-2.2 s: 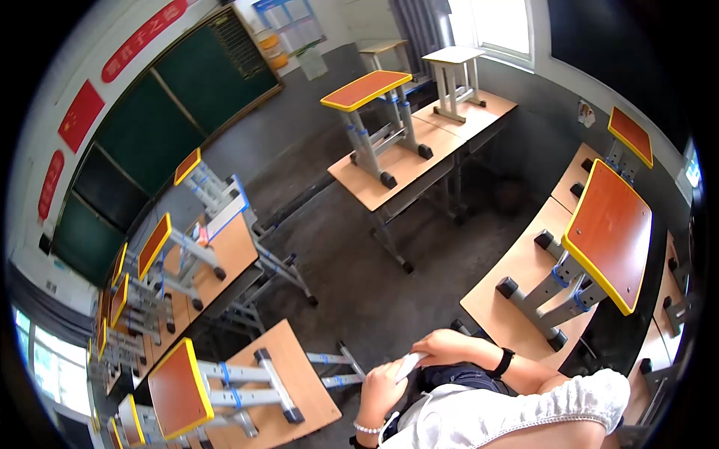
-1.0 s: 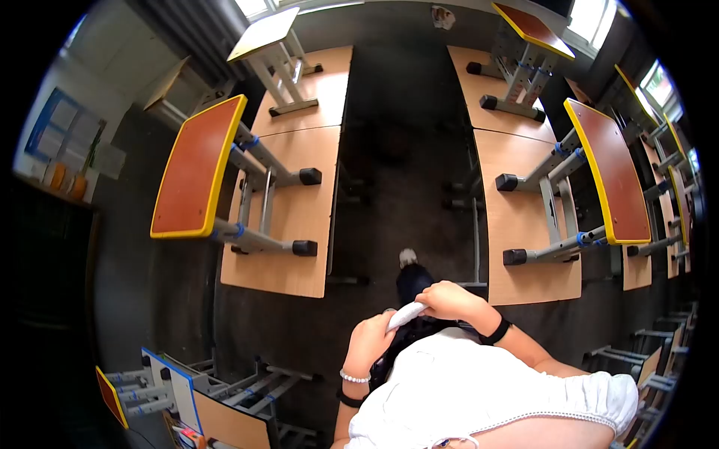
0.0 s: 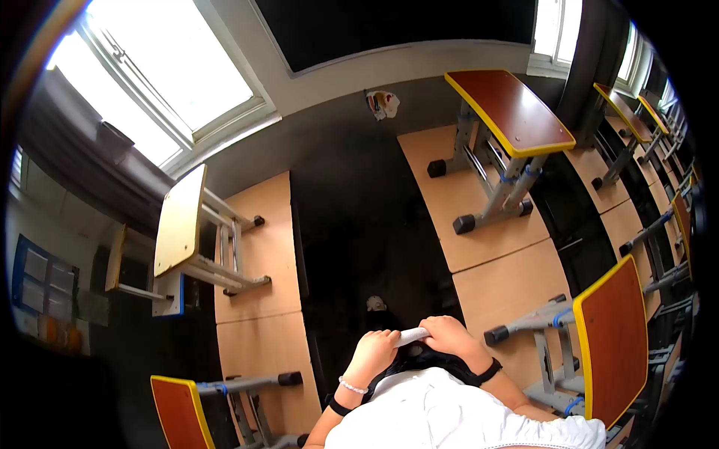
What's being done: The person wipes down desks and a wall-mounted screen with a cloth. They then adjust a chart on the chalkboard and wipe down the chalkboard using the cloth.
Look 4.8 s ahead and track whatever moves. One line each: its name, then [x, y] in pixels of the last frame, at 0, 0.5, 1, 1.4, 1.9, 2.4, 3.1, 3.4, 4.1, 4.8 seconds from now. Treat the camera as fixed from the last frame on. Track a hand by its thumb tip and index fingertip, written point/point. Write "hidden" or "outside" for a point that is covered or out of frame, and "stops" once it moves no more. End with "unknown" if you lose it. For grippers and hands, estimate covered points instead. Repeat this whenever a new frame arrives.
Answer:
white cleaning cloth: [412, 335] [368, 235] [324, 86] outside [333, 34] [373, 8] outside [394, 42] outside [455, 13]
left hand: [395, 345]/[395, 342] [356, 234]/[362, 228] [321, 91]/[327, 75] [292, 10]/outside [329, 55]/[325, 37] [365, 23]/[364, 8] outside [386, 51]/[389, 37] outside [451, 25]/[460, 15]
right hand: [422, 338]/[425, 332] [370, 245]/[370, 238] [346, 96]/[332, 78] [310, 4]/outside [342, 41]/[327, 31] [376, 23]/[369, 3] outside [396, 60]/[396, 39] outside [455, 26]/[464, 15]

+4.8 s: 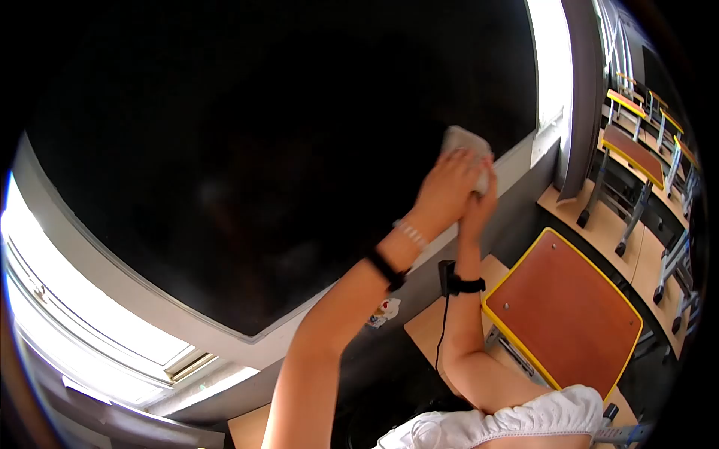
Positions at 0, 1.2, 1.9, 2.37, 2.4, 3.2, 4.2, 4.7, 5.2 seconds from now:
white cleaning cloth: [467, 155] [262, 341] [178, 271] [311, 364] [317, 378] outside outside stops
left hand: [468, 189]/[479, 162] [269, 372]/[258, 353] [186, 299]/[164, 270] [316, 387]/[305, 375] [322, 392]/[313, 382] outside outside stops
right hand: [471, 183]/[483, 156] [279, 358]/[253, 343] [195, 272]/[157, 263] [322, 377]/[302, 369] [328, 382]/[310, 376] outside outside outside/[196, 441] [188, 443]/[204, 439]

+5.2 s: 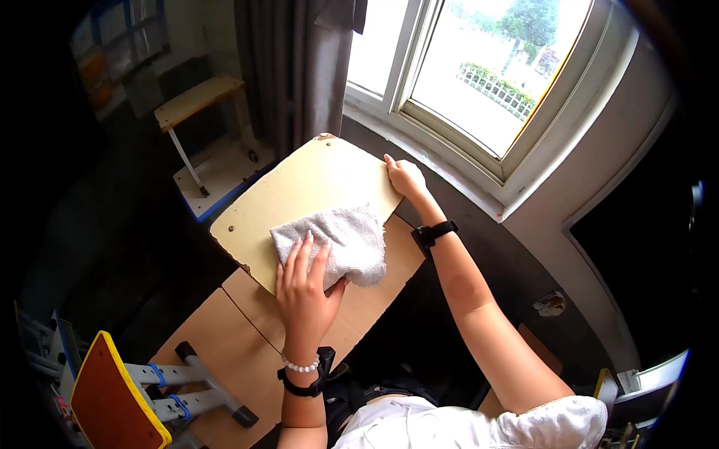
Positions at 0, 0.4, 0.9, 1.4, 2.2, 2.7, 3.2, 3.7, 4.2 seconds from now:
white cleaning cloth: [334, 244] [333, 248] [333, 251] [336, 250] [338, 246] [361, 277] outside outside outside
left hand: [337, 278]/[326, 245] [338, 281]/[327, 246] [324, 264]/[315, 237] [333, 265]/[325, 241] [342, 263]/[324, 239] [351, 307]/[346, 279] outside outside outside
right hand: [384, 157]/[392, 175] [391, 159]/[398, 175] [401, 165]/[406, 178] [401, 160]/[408, 173] [403, 160]/[410, 169] [403, 161]/[406, 170] [393, 162]/[393, 162] [337, 432]/[328, 428] outside

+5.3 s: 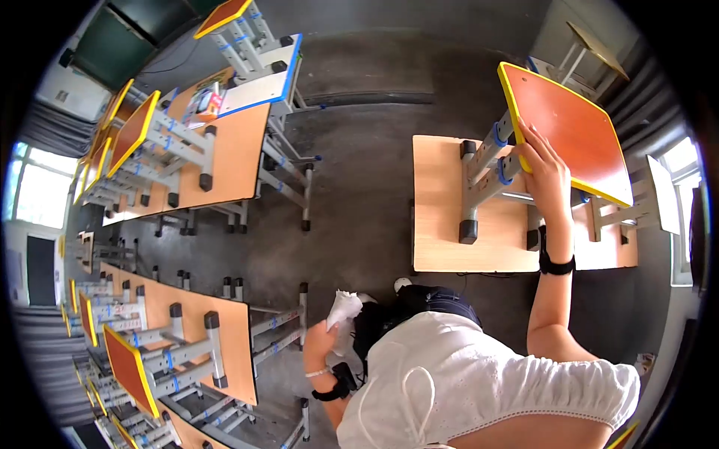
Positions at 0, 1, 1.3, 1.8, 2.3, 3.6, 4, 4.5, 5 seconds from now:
white cleaning cloth: [344, 309] [305, 170] [356, 114] [380, 85] [392, 44] [530, 13] [581, 26] [583, 28] [585, 33]
left hand: [338, 325]/[329, 327] [297, 171]/[294, 174] [341, 112]/[339, 113] [373, 79]/[371, 82] [388, 40]/[386, 42] [525, 8]/[523, 11] [571, 21]/[573, 26] [573, 21]/[576, 24] [573, 29]/[584, 31]
right hand: [527, 159]/[523, 148] [513, 138]/[522, 117] [513, 72]/[528, 67] [525, 87]/[548, 91] [536, 104]/[556, 107] [564, 44]/[571, 47] [596, 54]/[605, 64] [600, 60]/[607, 67] [599, 51]/[607, 51]

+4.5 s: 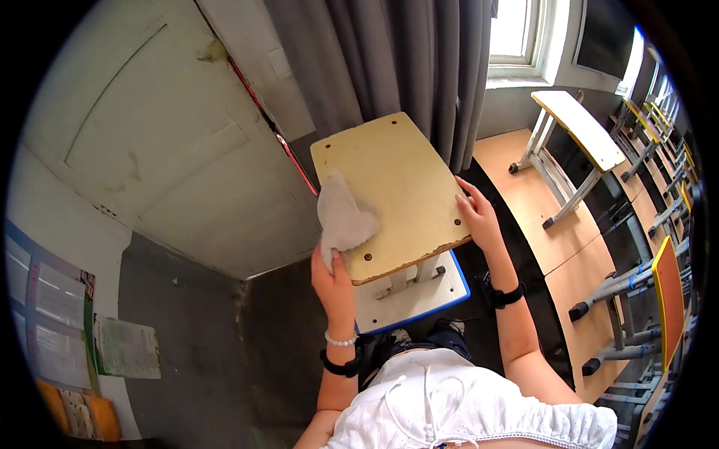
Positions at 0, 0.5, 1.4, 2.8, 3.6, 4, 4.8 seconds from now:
white cleaning cloth: [343, 219] [400, 226] [360, 141] [443, 223] [385, 261] [393, 255] [427, 253]
left hand: [331, 250]/[322, 238] [397, 265]/[387, 228] [359, 160]/[351, 137] [441, 257]/[443, 228] [388, 302]/[384, 270] [403, 298]/[395, 259] [442, 297]/[429, 262]
right hand: [457, 200]/[457, 181] [482, 205]/[481, 178] [383, 162]/[364, 145] [472, 264]/[459, 242] [421, 287]/[405, 276] [441, 281]/[416, 267] [477, 266]/[452, 263]

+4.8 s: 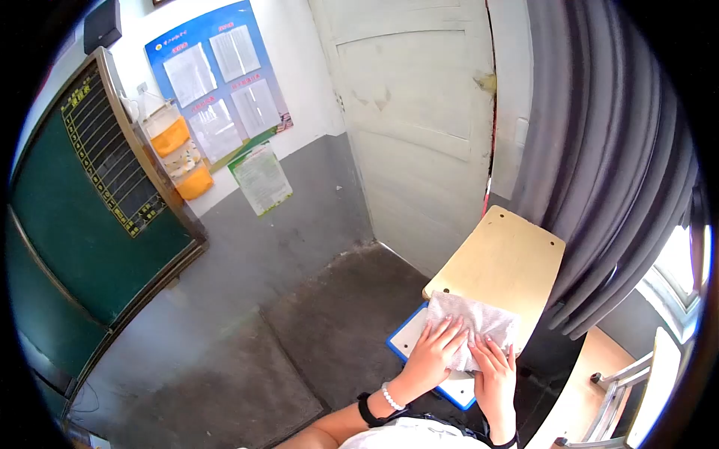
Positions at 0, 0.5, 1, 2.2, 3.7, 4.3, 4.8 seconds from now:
white cleaning cloth: [472, 326] [410, 421] [333, 447] hidden [144, 342] [150, 258] [156, 261]
left hand: [447, 361]/[467, 332] [399, 422]/[399, 416] outside outside [140, 341]/[141, 330] [136, 265]/[152, 269] [143, 262]/[150, 264]
right hand: [483, 370]/[474, 347] [424, 422]/[417, 415] [338, 445]/[329, 440] outside [144, 350]/[150, 351] [150, 259]/[150, 258] [165, 263]/[165, 264]

